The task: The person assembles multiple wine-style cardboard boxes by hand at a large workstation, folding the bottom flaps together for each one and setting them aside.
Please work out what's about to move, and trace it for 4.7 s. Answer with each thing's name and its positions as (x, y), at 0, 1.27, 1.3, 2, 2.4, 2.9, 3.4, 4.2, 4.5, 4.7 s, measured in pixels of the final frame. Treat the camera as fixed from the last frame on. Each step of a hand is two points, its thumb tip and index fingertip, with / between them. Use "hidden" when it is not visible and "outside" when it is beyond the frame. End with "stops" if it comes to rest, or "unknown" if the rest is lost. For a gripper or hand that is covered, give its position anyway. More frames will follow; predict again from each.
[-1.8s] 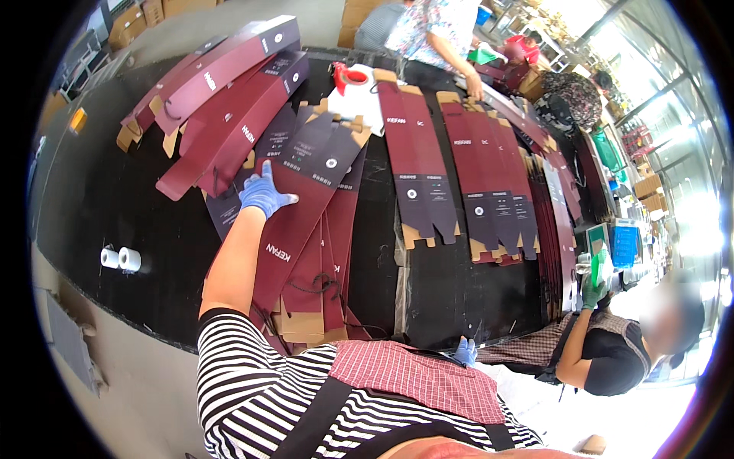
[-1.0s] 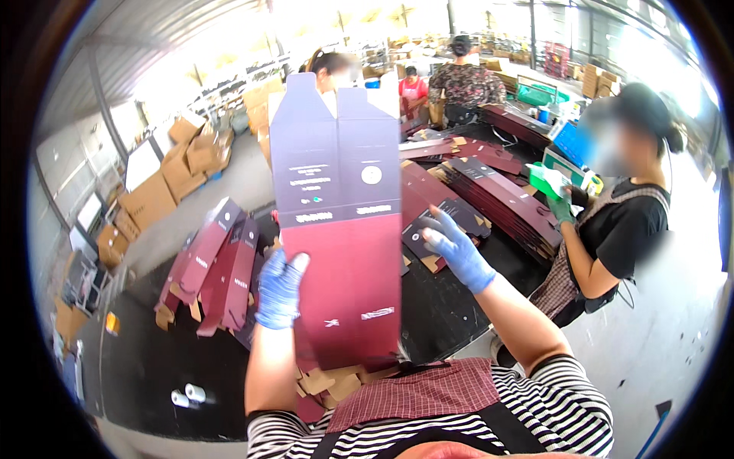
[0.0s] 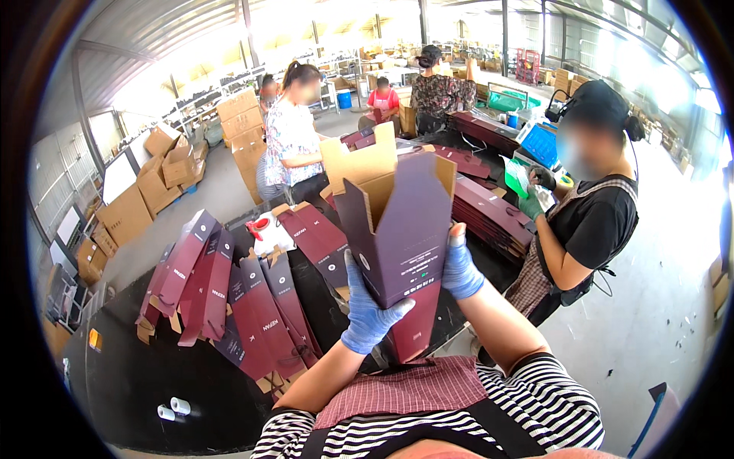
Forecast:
maroon and navy cardboard wine box: (401, 241) (426, 265) (426, 264) (420, 275) (420, 272) (422, 275) (423, 276) (454, 277) stops
left hand: (416, 302)/(348, 250) (413, 302)/(389, 215) (413, 301)/(390, 216) (410, 309)/(395, 242) (412, 319)/(399, 255) (418, 308)/(400, 227) (418, 315)/(424, 266) (466, 315)/(459, 267) (470, 324)/(455, 278) (471, 325)/(458, 281)
right hand: (450, 230)/(410, 212) (458, 290)/(449, 172) (457, 292)/(448, 174) (454, 299)/(464, 269) (445, 276)/(476, 169) (443, 271)/(436, 198) (446, 265)/(440, 210) (453, 252)/(453, 229) (463, 257)/(456, 233) (463, 261)/(455, 237)

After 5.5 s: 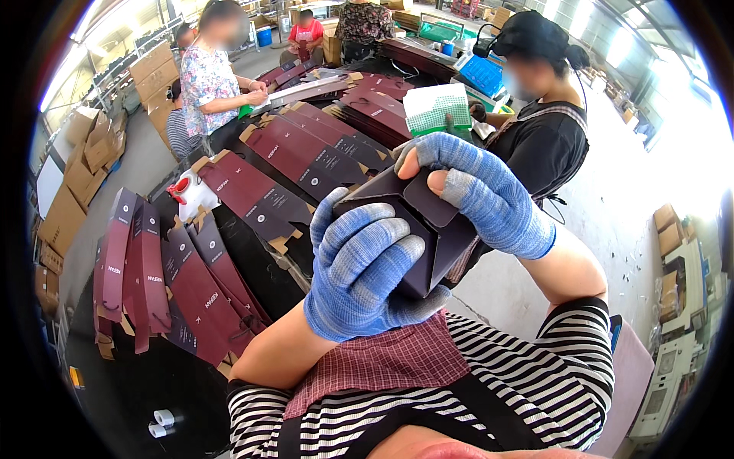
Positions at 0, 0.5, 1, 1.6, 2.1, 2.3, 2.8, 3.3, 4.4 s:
maroon and navy cardboard wine box: (419, 229) (411, 228) (404, 228) (409, 225) (411, 229) (415, 230) (412, 230) (409, 230) (373, 239)
left hand: (442, 289)/(423, 244) (441, 291)/(420, 246) (441, 302)/(420, 251) (430, 315)/(416, 257) (435, 322)/(421, 266) (440, 318)/(427, 264) (435, 319)/(419, 263) (429, 317)/(407, 259) (385, 302)/(289, 182)
right hand: (436, 179)/(409, 177) (422, 202)/(409, 185) (417, 212)/(411, 188) (426, 208)/(421, 181) (429, 216)/(421, 193) (427, 215)/(419, 195) (424, 205)/(408, 191) (406, 212)/(380, 170) (404, 307)/(391, 167)

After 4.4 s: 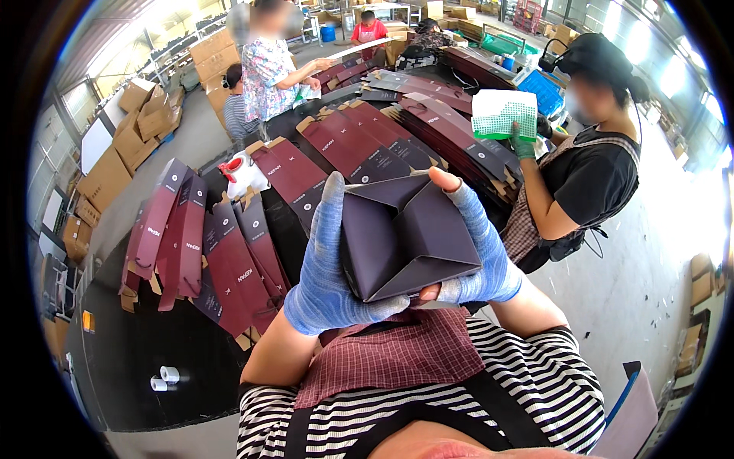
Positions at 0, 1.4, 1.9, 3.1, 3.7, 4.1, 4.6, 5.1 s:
maroon and navy cardboard wine box: (407, 238) (421, 241) (418, 243) (410, 218) (443, 178) (435, 161) (182, 210) (155, 230)
left hand: (409, 301)/(336, 173) (427, 316)/(361, 183) (421, 315)/(354, 179) (418, 286)/(350, 168) (414, 288)/(367, 224) (388, 293)/(346, 235) (186, 279)/(155, 244) (228, 268)/(210, 271)
right hand: (425, 308)/(433, 172) (438, 300)/(439, 242) (441, 314)/(443, 179) (459, 264)/(454, 198) (486, 206)/(467, 182) (500, 130)/(476, 115) (403, 259)/(400, 257) (430, 277)/(430, 275)

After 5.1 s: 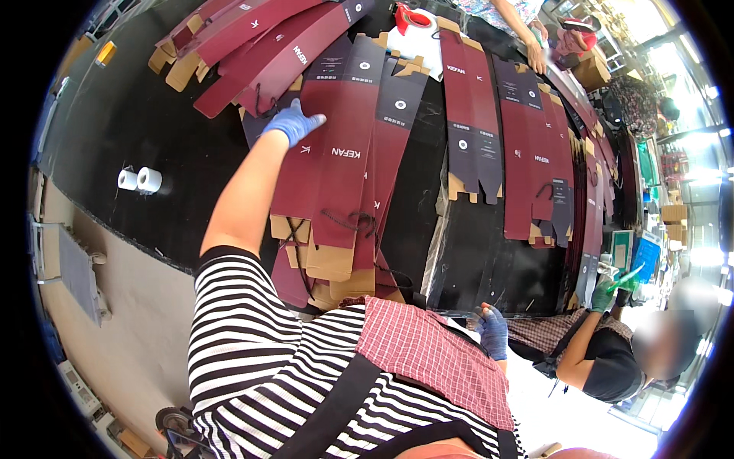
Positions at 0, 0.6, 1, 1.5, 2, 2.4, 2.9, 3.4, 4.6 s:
maroon and navy cardboard wine box: (333, 149) (397, 161) (574, 211) (643, 313) (634, 330) (632, 318) (607, 366) (609, 394) (602, 399)
left hand: (321, 116)/(294, 97) (355, 126)/(360, 125) (504, 193)/(501, 171) (554, 367)/(600, 293) (557, 339)/(596, 249) (561, 317)/(585, 241) (584, 431)/(688, 334) (586, 434)/(637, 405) (573, 437)/(611, 418)
right hand: (486, 308)/(484, 302) (485, 291)/(482, 283) (582, 252)/(589, 232) (653, 325)/(651, 259) (639, 399)/(663, 304) (624, 373)/(671, 333) (603, 436)/(680, 353) (590, 448)/(678, 372) unknown

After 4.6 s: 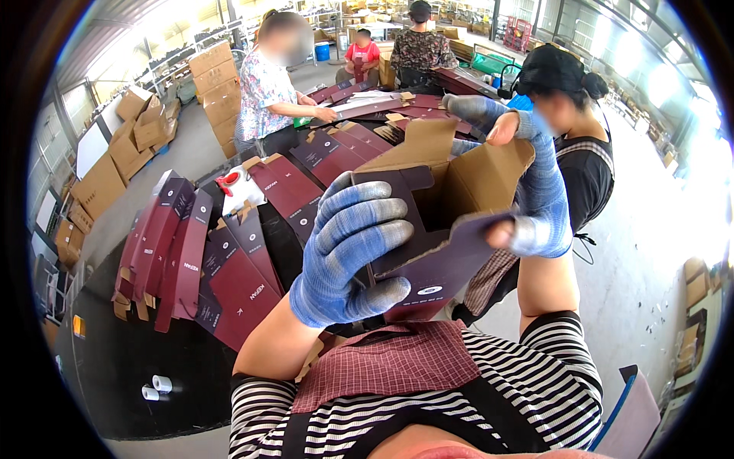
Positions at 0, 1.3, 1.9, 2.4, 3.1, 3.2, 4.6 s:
maroon and navy cardboard wine box: (430, 229) (439, 236) (472, 248) (471, 246) (467, 232) (468, 232) (484, 242)
left hand: (412, 284)/(407, 229) (441, 280)/(452, 224) (477, 303)/(479, 249) (478, 308)/(477, 258) (474, 299)/(444, 188) (476, 297)/(441, 179) (497, 290)/(460, 196)
right hand: (500, 237)/(495, 126) (454, 197)/(425, 176) (481, 226)/(473, 210) (486, 234)/(482, 214) (489, 220)/(489, 204) (490, 219)/(489, 203) (501, 222)/(490, 176)

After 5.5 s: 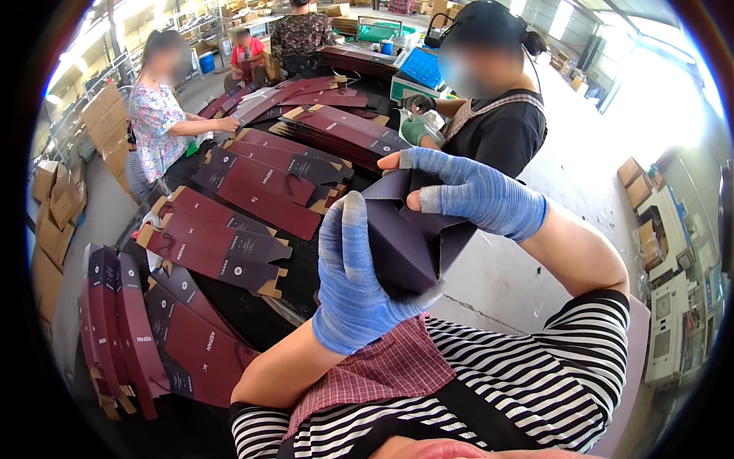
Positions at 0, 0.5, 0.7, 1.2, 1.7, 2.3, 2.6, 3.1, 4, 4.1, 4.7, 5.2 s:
maroon and navy cardboard wine box: (407, 229) (392, 228) (385, 224) (372, 229) (362, 230) (350, 212) (363, 193) (258, 179) (108, 322) (101, 328) (103, 338) (103, 338)
left hand: (436, 282)/(356, 199) (419, 283)/(332, 196) (407, 283)/(313, 191) (389, 290)/(291, 192) (376, 297)/(282, 190) (372, 272)/(280, 194) (368, 294)/(306, 235) (250, 285)/(191, 246) (126, 351)/(100, 339) (111, 356)/(97, 342) (194, 386)/(181, 394) (209, 365)/(203, 376)
right hand: (412, 205)/(389, 169) (418, 254)/(389, 160) (431, 250)/(394, 143) (444, 259)/(401, 177) (417, 286)/(375, 208) (390, 260)/(364, 150) (392, 237)/(376, 194) (378, 154)/(363, 137) (380, 302)/(380, 271) (381, 301)/(381, 268) (372, 301)/(377, 271) (368, 297)/(364, 272)

